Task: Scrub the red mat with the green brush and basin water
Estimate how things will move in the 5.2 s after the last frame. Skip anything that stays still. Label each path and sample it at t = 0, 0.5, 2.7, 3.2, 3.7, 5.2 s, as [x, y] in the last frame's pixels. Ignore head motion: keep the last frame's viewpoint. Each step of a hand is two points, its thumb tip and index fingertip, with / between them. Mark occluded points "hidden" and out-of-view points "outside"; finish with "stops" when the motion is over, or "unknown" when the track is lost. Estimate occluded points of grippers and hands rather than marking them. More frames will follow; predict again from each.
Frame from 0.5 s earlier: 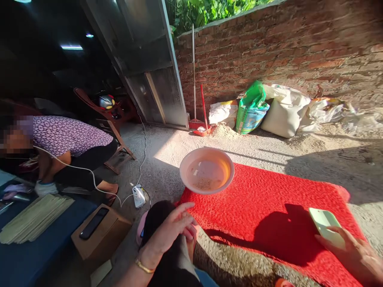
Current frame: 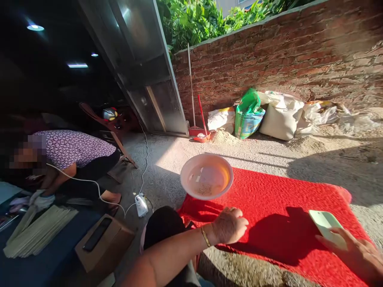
pale green scrub brush: hidden [299, 205] hidden [256, 169] [362, 197] [340, 199]
left hand: [245, 230]/[242, 227] [247, 249]/[253, 228] [255, 241]/[255, 216] [248, 241]/[255, 219] [246, 237]/[255, 219] [250, 237]/[255, 218]

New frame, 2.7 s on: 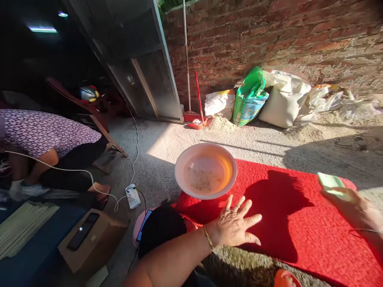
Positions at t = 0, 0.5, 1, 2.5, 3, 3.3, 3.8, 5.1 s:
pale green scrub brush: hidden [259, 163] [372, 195] [349, 197] [299, 205] outside [281, 186] outside
left hand: [261, 246]/[260, 217] [249, 241]/[258, 219] [248, 237]/[257, 218] [252, 237]/[257, 217] [252, 233]/[255, 215] [253, 234]/[257, 216] [252, 235]/[256, 217] [256, 239]/[258, 217]

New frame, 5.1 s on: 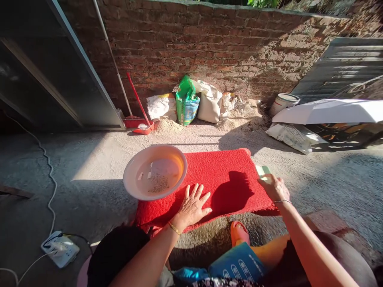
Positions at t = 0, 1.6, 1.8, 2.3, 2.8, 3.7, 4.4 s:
pale green scrub brush: [263, 173] hidden [216, 201] [292, 202] [258, 216] [240, 187] hidden
left hand: [211, 209]/[210, 193] [193, 197]/[187, 178] [196, 202]/[199, 194] [190, 214]/[195, 194] [188, 214]/[195, 196] [206, 239]/[204, 241] [223, 255]/[222, 261]

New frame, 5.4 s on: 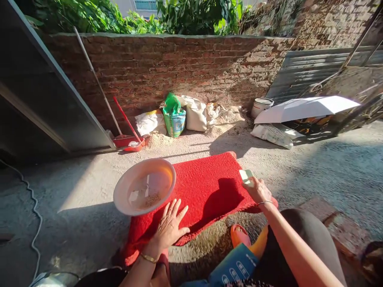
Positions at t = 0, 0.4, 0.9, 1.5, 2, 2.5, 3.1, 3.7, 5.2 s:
pale green scrub brush: [247, 178] [204, 182] [217, 173] [244, 168] [186, 173] [224, 160] [226, 155] [183, 182] [205, 200]
right hand: [241, 183]/[245, 181] [204, 190]/[205, 182] [216, 181]/[218, 176] [238, 172]/[242, 170] [187, 179]/[188, 173] [221, 165]/[224, 162] [224, 159]/[227, 157] [184, 188]/[185, 182] [209, 210]/[209, 202]

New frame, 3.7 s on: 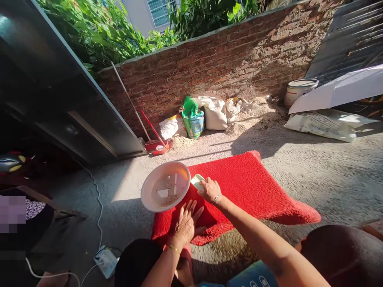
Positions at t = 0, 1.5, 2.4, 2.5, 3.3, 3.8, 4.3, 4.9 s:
pale green scrub brush: [199, 183] [222, 203] [227, 214] [237, 212] [298, 197] [297, 192] [276, 187] [226, 249]
left hand: [201, 223]/[202, 207] [204, 223]/[203, 208] [203, 222]/[203, 206] [203, 222]/[203, 206] [203, 223]/[203, 206] [202, 223]/[202, 206] [207, 228]/[204, 207] [233, 274]/[221, 236]
right hand: [200, 190]/[202, 184] [226, 214]/[226, 206] [235, 227]/[234, 219] [243, 225]/[242, 219] [287, 202]/[293, 199] [285, 196]/[291, 193] [270, 194]/[275, 191] [237, 259]/[230, 249]

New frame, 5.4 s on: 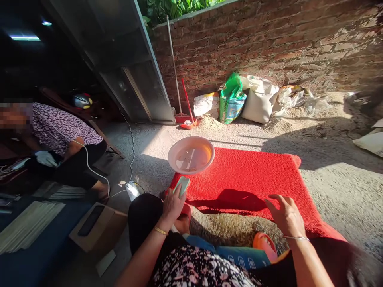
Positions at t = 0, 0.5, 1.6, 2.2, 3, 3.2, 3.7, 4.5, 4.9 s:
pale green scrub brush: [182, 187] [209, 192] [235, 206] [229, 191] [232, 224] [226, 223] [235, 201] [272, 201] [235, 185]
left hand: [182, 192]/[180, 184] [210, 201]/[206, 188] [234, 218]/[233, 201] [231, 201]/[227, 187] [228, 235]/[229, 222] [221, 231]/[225, 223] [199, 198]/[204, 185] [202, 197]/[205, 184] [205, 196]/[208, 183]
right hand: [266, 198]/[266, 197] [269, 202]/[271, 202] [270, 203]/[271, 201] [269, 203]/[270, 201] [230, 237]/[227, 218] [228, 237]/[221, 220] [235, 212]/[235, 199] [263, 202]/[273, 200] [231, 190]/[236, 184]

